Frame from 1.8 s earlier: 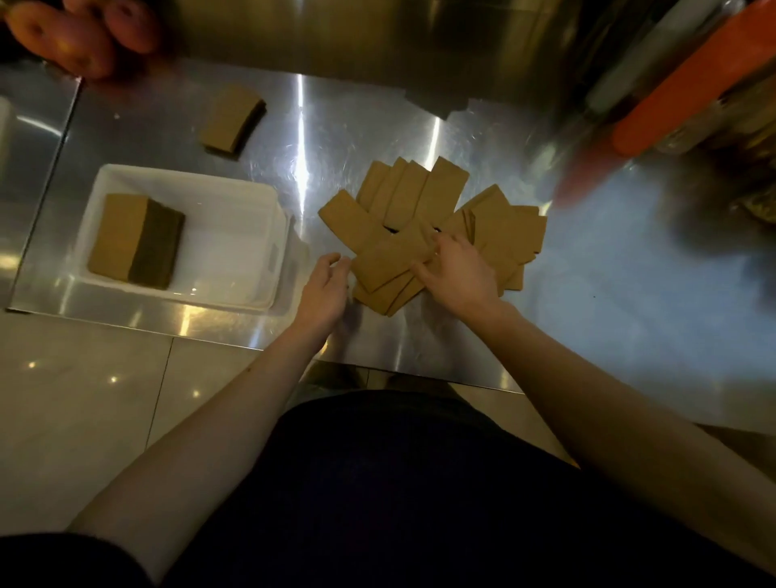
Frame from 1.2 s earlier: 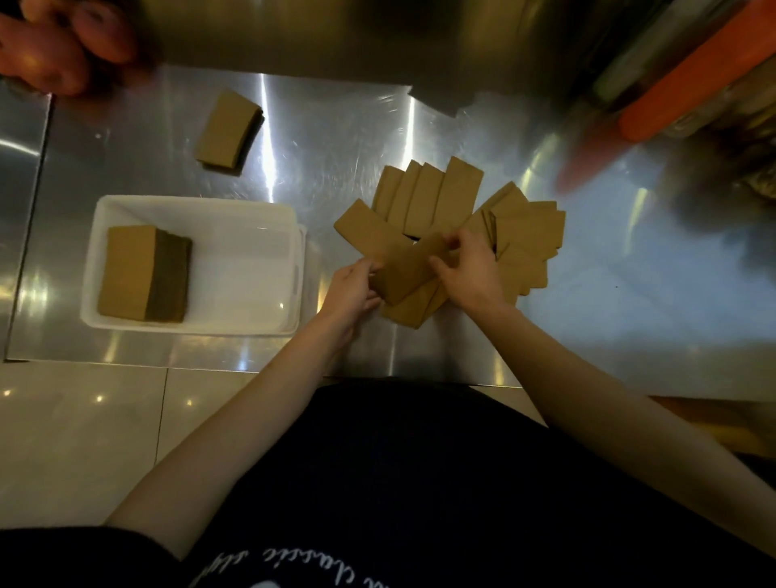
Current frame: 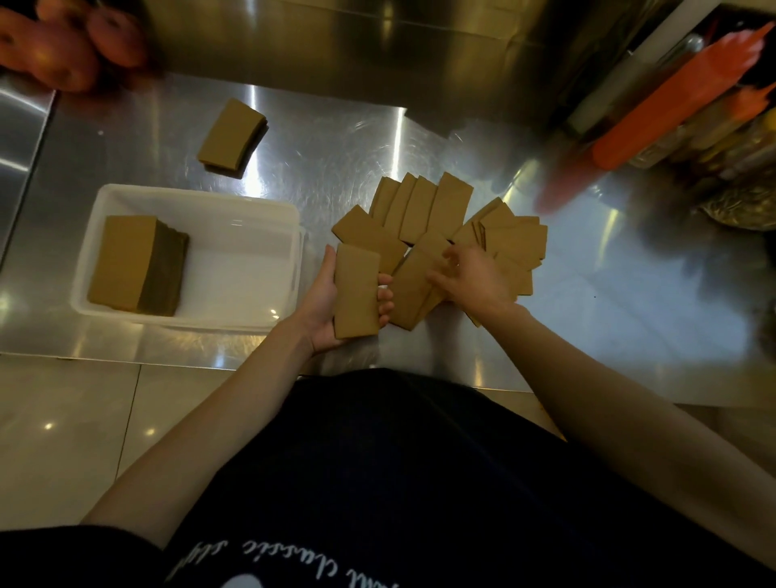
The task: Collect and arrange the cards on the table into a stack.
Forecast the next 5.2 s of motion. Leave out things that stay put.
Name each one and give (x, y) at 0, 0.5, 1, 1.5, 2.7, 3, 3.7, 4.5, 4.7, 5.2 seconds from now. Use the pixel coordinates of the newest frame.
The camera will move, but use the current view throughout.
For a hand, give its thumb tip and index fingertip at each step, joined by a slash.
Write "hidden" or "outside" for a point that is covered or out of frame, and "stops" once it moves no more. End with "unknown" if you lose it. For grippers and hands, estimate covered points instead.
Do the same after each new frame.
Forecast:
stack of brown cards: (356, 291) (345, 301) (348, 302) (356, 308) (344, 304) (343, 301) (341, 303) (335, 303) stops
brown card: (415, 279) (417, 281) (393, 291) (356, 308) hidden hidden hidden hidden hidden hidden
small bunch of brown cards: hidden hidden hidden hidden (415, 275) (409, 277) (454, 268) (428, 265) (438, 266) (415, 278)
left hand: (335, 243)/(393, 284) (322, 257)/(380, 287) (329, 258)/(383, 282) (344, 258)/(394, 297) (336, 263)/(364, 266) (333, 260)/(362, 264) (331, 263)/(361, 266) (320, 263)/(353, 266) stops
right hand: (428, 272)/(444, 256) (435, 276)/(450, 261) (418, 260)/(416, 242) (387, 263)/(391, 253) (421, 281)/(439, 243) (412, 282)/(431, 254) (463, 263)/(467, 235) (439, 256)/(449, 224) (446, 258)/(459, 223) (422, 270)/(434, 244)

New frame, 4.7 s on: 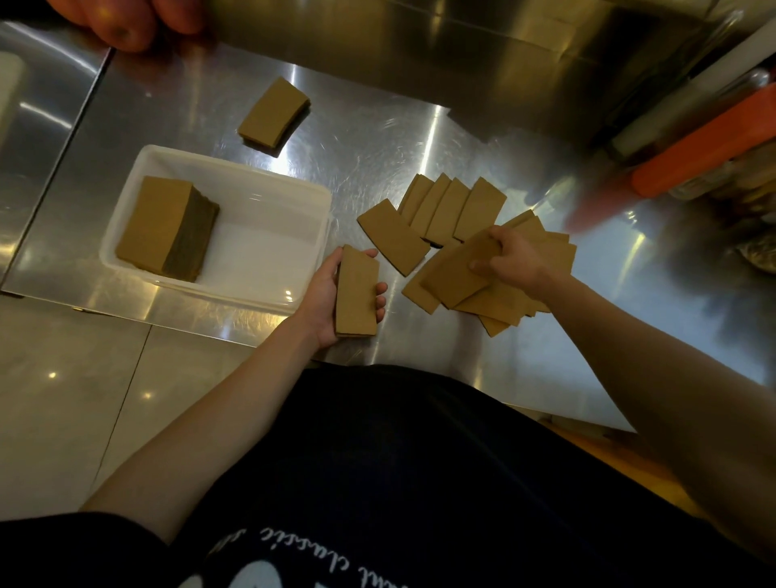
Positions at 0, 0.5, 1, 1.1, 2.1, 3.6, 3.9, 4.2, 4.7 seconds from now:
stack of brown cards: (356, 292) (354, 290) (372, 284) (381, 286) (371, 295) (373, 292) (382, 294) (388, 293) (389, 293)
small bunch of brown cards: (461, 270) (437, 279) (462, 263) (447, 269) hidden hidden hidden hidden hidden
small bunch of brown cards: hidden hidden (498, 298) (498, 298) (498, 298) (505, 285) (505, 302) (504, 307) (543, 303)
left hand: (351, 251)/(381, 260) (348, 250)/(378, 258) (375, 235)/(402, 249) (386, 235)/(415, 251) (368, 243)/(407, 271) (365, 234)/(392, 258) (377, 235)/(404, 260) (385, 235)/(410, 260) (386, 236)/(411, 259)
right hand: (471, 264)/(488, 230) (445, 272)/(460, 248) (472, 253)/(469, 219) (461, 256)/(457, 221) (433, 244)/(440, 218) (515, 300)/(520, 295) (505, 314)/(521, 312) (496, 302)/(526, 303) (535, 308)/(539, 310)

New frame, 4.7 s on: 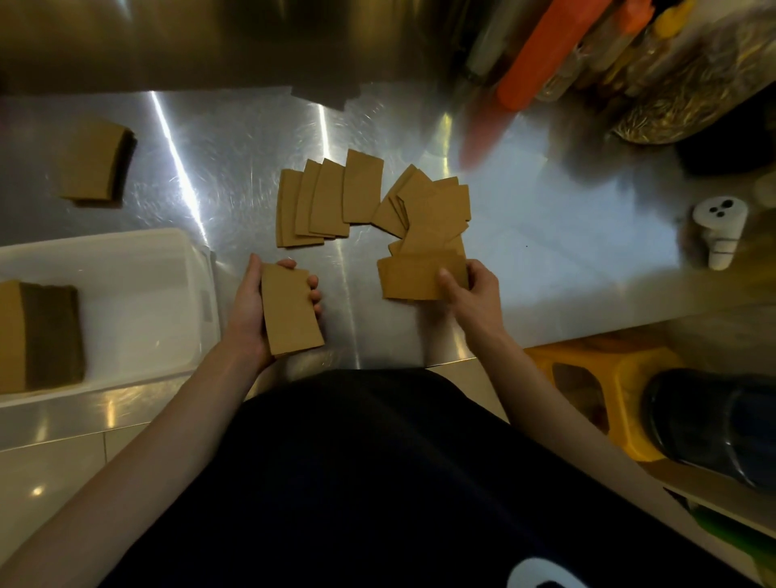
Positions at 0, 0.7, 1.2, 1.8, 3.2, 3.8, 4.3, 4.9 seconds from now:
stack of brown cards: (291, 309) (285, 308) (292, 300) (300, 302) (297, 316) (295, 291) (298, 290) (304, 287)
small bunch of brown cards: (422, 275) (417, 276) (406, 249) (313, 232) (261, 259) (256, 244) (246, 240) hidden
brown card: hidden hidden hidden hidden hidden (385, 215) (360, 231) (328, 264)
left hand: (262, 253)/(299, 266) (254, 252)/(292, 263) (261, 241)/(300, 257) (288, 225)/(339, 244) (315, 276)/(337, 251) (294, 257)/(292, 229) (300, 251)/(288, 228) (304, 258)/(317, 239)
right hand: (441, 266)/(448, 264) (426, 264)/(437, 228) (441, 238)/(428, 221) (395, 223)/(378, 202) (378, 228)/(364, 224) (420, 217)/(414, 206) (374, 211)/(363, 202) (324, 245)/(323, 209)

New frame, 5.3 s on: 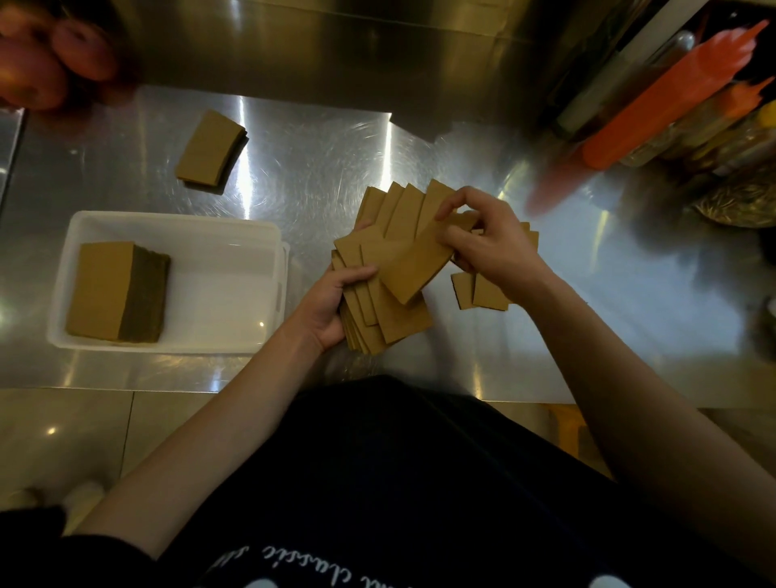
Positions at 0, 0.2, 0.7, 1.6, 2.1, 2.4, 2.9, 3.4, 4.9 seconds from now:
stack of brown cards: (376, 297) (381, 294) (382, 299) (390, 311) (374, 306) (369, 304) (379, 309) (381, 305) (412, 335)
brown card: (424, 258) (437, 269) (377, 284) (403, 240) (425, 217) (452, 206) (405, 282) (381, 297) hidden
left hand: (379, 267)/(374, 230) (381, 267)/(378, 230) (368, 248)/(389, 239) (399, 295)/(418, 267) (387, 284)/(414, 280) (381, 281)/(397, 239) (369, 242)/(402, 248) (395, 266)/(408, 263) (407, 278)/(424, 287)
right hand: (442, 230)/(436, 221) (431, 233)/(431, 235) (392, 256)/(393, 234) (404, 235)/(399, 234) (476, 185)/(454, 197) (491, 201)/(467, 194) (415, 237)/(417, 233) (460, 226)/(461, 216) (546, 277)/(538, 257)

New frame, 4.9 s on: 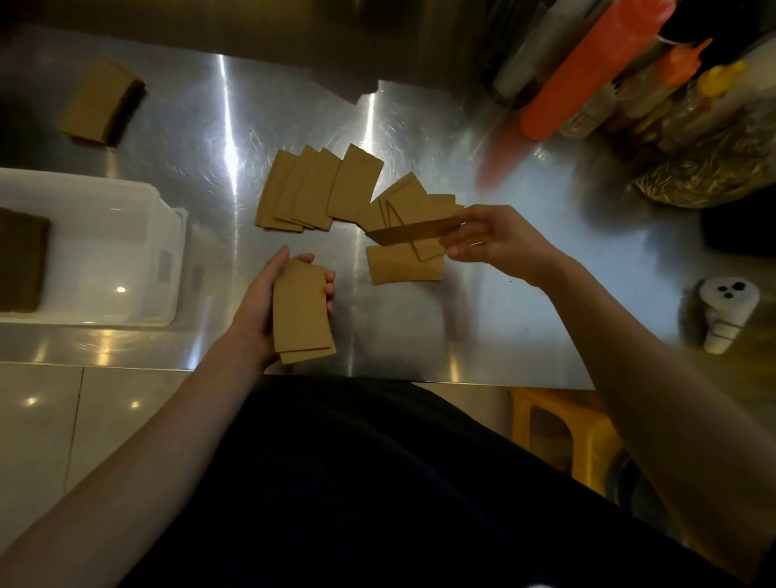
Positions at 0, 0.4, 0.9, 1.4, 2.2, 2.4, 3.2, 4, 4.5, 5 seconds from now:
stack of brown cards: (302, 310) (316, 300) (343, 300) (349, 309) (342, 331) (339, 333) (339, 347) (329, 345) (330, 347) (334, 335)
brown card: (416, 229) (354, 289) (346, 293) hidden hidden hidden hidden hidden hidden hidden
small bunch of brown cards: (424, 213) (424, 213) (424, 213) (421, 218) (475, 199) (447, 216) (412, 264) (409, 277) (419, 278) (437, 276)
left hand: (296, 249)/(319, 260) (314, 233)/(352, 249) (346, 256)/(368, 246) (337, 256)/(352, 260) (323, 286)/(337, 279) (323, 288)/(331, 277) (317, 303)/(328, 293) (309, 302)/(319, 291) (309, 301)/(320, 291) (316, 291)/(326, 282)
right hand: (450, 252)/(445, 231) (371, 248)/(378, 261) (356, 250)/(368, 252) (418, 218)/(411, 172) (455, 187)/(461, 173) (428, 226)/(434, 187) (401, 277)/(393, 240) (419, 296)/(416, 289) (406, 285)/(366, 276) (421, 280)/(392, 251)

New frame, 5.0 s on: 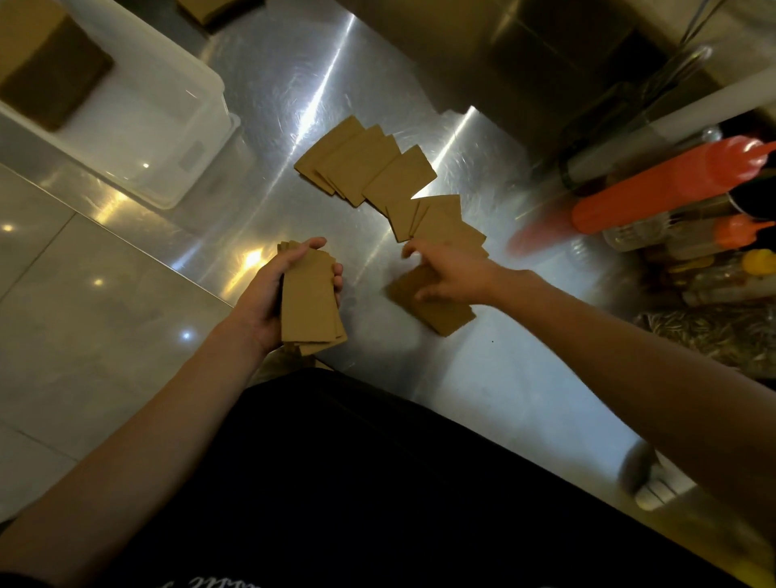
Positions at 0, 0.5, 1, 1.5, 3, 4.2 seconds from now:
stack of brown cards: (309, 298) (314, 300) (312, 306) (313, 306) (335, 289) (334, 268)
small bunch of brown cards: (430, 298) (461, 260) (467, 254) (447, 295) (444, 253) (339, 263)
left hand: (315, 249)/(328, 247) (317, 249)/(331, 249) (317, 255)/(330, 255) (320, 256)/(334, 255) (333, 231)/(358, 239) (345, 203)/(361, 228)
right hand: (415, 294)/(403, 255) (442, 255)/(445, 203) (446, 231)/(466, 206) (427, 283)/(434, 268) (440, 230)/(434, 205) (321, 264)/(349, 250)

